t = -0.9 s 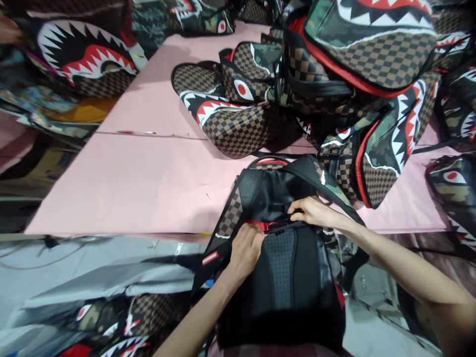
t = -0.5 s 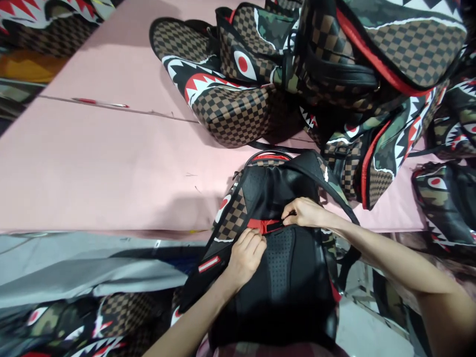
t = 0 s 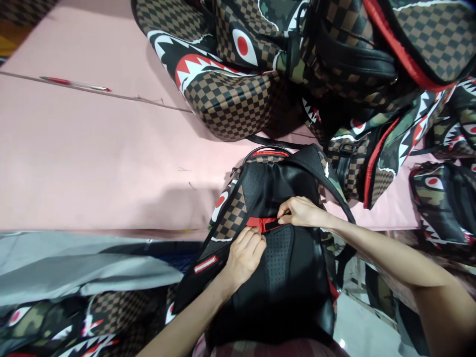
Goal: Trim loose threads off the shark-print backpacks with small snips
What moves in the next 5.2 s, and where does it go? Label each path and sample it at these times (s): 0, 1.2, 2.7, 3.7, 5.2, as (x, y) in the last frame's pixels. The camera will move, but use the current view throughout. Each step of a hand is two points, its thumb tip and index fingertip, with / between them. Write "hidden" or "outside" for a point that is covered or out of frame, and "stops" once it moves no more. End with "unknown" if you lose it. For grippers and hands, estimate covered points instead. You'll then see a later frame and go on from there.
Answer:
shark-print checkered and camo backpack: (274, 250) (273, 252) (273, 250) (278, 255) (283, 260)
small metal thread snips: (273, 224) (276, 218) (275, 215) (278, 213) (260, 186)
left hand: (261, 241)/(265, 246) (264, 238)/(266, 245) (264, 237)/(266, 242) (266, 213)/(265, 215) (235, 164)/(227, 173)
right hand: (280, 220)/(278, 220) (285, 215)/(280, 213) (282, 215)/(278, 214) (285, 213)/(285, 214) (264, 189)/(261, 184)

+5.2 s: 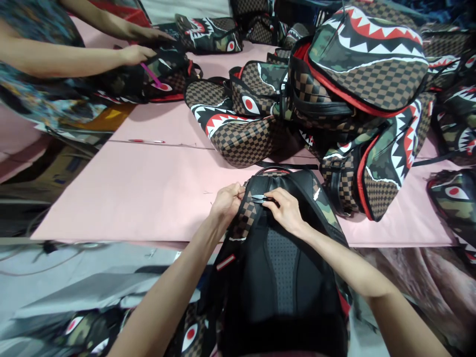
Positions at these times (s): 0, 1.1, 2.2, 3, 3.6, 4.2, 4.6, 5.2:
shark-print checkered and camo backpack: (283, 263) (282, 262) (287, 280) (291, 281) (293, 267) (295, 253) (296, 255) (295, 240)
small metal thread snips: (262, 199) (263, 193) (329, 276) (334, 255) (324, 196) (320, 195) (326, 231) (325, 197)
left hand: (243, 184)/(237, 191) (224, 179)/(225, 177) (268, 282)/(273, 281) (266, 282)/(261, 267) (312, 203)/(306, 200) (311, 204)/(306, 199) (293, 179)/(291, 183) (300, 154)/(301, 162)
right hand: (265, 202)/(263, 198) (265, 192)/(263, 191) (322, 285)/(331, 290) (326, 253)/(324, 256) (313, 196)/(319, 205) (308, 197)/(318, 203) (317, 226)/(319, 228) (315, 202)/(313, 202)

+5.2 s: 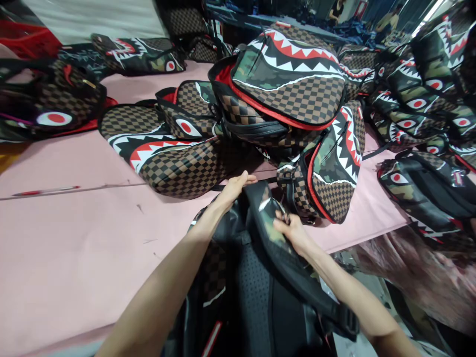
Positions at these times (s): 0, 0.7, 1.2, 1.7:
shark-print checkered and camo backpack: (257, 278) (260, 308) (257, 337) (255, 315)
small metal thread snips: (283, 215) (311, 225) (302, 269) hidden
left hand: (251, 173)/(255, 180) (229, 302)/(222, 268) (130, 332)/(139, 294) (162, 234)/(175, 238)
right hand: (272, 224)/(272, 223) (298, 226)/(294, 222) (300, 272)/(299, 246) (299, 206)/(287, 215)

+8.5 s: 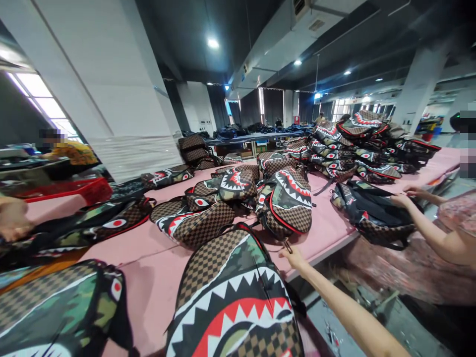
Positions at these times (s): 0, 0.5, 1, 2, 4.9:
shark-print checkered and camo backpack: hidden (232, 319) (233, 315) (238, 336) (236, 251)
small metal thread snips: (287, 246) (284, 269) (280, 296) (286, 252) hidden
right hand: (281, 250)/(281, 258) (294, 298)/(290, 292) (284, 299)/(272, 292) (288, 253)/(285, 245) unknown

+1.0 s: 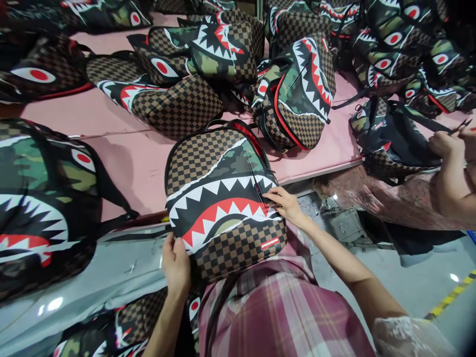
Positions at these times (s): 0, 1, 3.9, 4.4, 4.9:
shark-print checkered and camo backpack: (225, 200) (229, 213) (227, 151) (227, 151) (224, 195)
small metal thread snips: (271, 202) (283, 164) hidden hidden (284, 161)
left hand: (181, 237)/(179, 229) (267, 196)/(260, 182) (129, 97)/(132, 99) (144, 105)/(144, 110) (154, 145)/(157, 148)
right hand: (274, 205)/(263, 198) (285, 166)/(284, 158) unknown

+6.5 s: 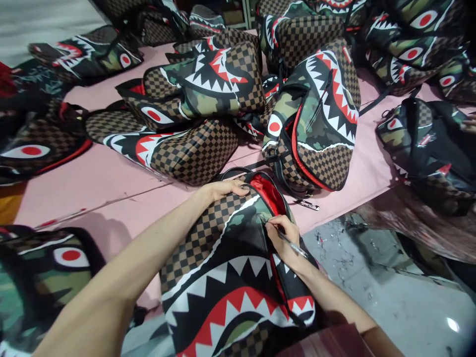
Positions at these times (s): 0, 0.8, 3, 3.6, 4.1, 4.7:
shark-print checkered and camo backpack: (238, 273) (237, 273) hidden (227, 286) (231, 283) (234, 279)
slim silver pen: (290, 242) (286, 237) (293, 264) (285, 269) stops
right hand: (269, 226)/(268, 226) (265, 224)/(264, 225) (272, 239)/(271, 241) (269, 244)/(267, 243) stops

